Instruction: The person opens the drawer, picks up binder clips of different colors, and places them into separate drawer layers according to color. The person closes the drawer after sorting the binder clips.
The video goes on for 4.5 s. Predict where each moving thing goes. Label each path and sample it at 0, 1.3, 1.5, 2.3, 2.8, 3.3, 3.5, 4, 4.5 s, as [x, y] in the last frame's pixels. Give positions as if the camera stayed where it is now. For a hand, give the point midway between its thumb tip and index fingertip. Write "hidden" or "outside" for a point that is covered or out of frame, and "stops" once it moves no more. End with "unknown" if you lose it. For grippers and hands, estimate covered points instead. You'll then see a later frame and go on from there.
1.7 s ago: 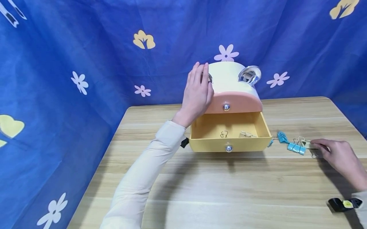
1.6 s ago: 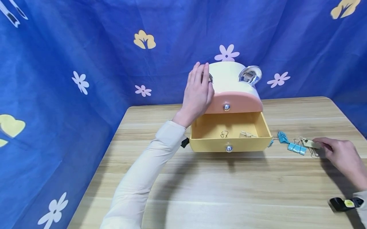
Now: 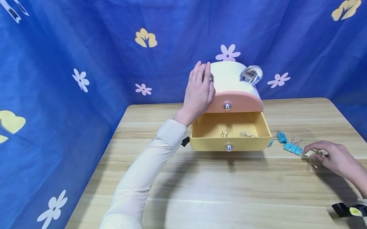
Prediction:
pale yellow binder clip: [316, 154] [280, 119] [262, 117] [230, 131] [227, 129] [227, 129] [227, 129] [227, 129] hidden
yellow drawer: [230, 137] [230, 137] [230, 137] [230, 137] [230, 137] [230, 137] [230, 137] [226, 133] [227, 123]
right hand: [301, 154] [268, 121] [252, 120] [218, 131] [234, 129] [219, 165] [213, 163] [208, 155] [208, 136]

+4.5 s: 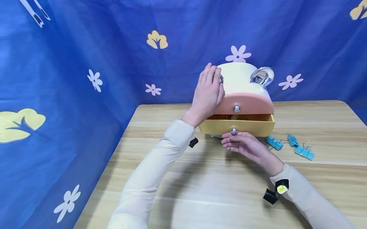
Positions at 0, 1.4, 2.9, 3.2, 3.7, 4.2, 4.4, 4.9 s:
grey-blue drawer: hidden [234, 132] [236, 149] stops
right hand: [217, 137] [220, 136] [222, 130] [222, 126] [276, 131] [305, 142] [301, 143] [298, 140]

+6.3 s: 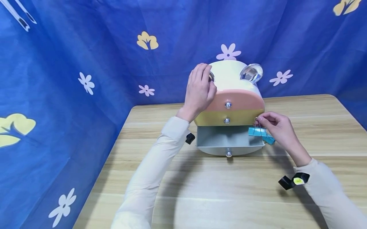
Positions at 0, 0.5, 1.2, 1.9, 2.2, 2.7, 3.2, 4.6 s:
blue binder clip: [257, 132] [265, 126] [258, 140] [251, 134] [218, 141] stops
right hand: [250, 118] [257, 110] [248, 126] [248, 128] [254, 126] [275, 131] [276, 132] [279, 128]

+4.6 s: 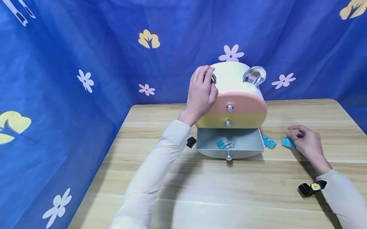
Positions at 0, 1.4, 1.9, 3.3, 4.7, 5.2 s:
blue binder clip: [288, 143] [261, 134] [227, 142] stops
blue binder clip: [269, 142] [269, 142] [269, 142] [272, 140] [264, 132] [254, 134]
right hand: [281, 131] [254, 124] [254, 125] [267, 135] [259, 124] [250, 126]

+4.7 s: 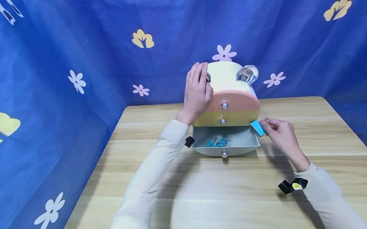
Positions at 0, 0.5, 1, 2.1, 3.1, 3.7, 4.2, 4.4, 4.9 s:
grey-blue drawer: [225, 146] [225, 146] [225, 146] [225, 141] [224, 138] [224, 136] [223, 134] stops
blue binder clip: [258, 128] [248, 131] [230, 136] [230, 136] [230, 136] hidden hidden hidden hidden
right hand: [252, 122] [245, 123] [249, 138] [211, 153] [211, 149] [210, 145] [210, 142] [208, 140] [207, 137]

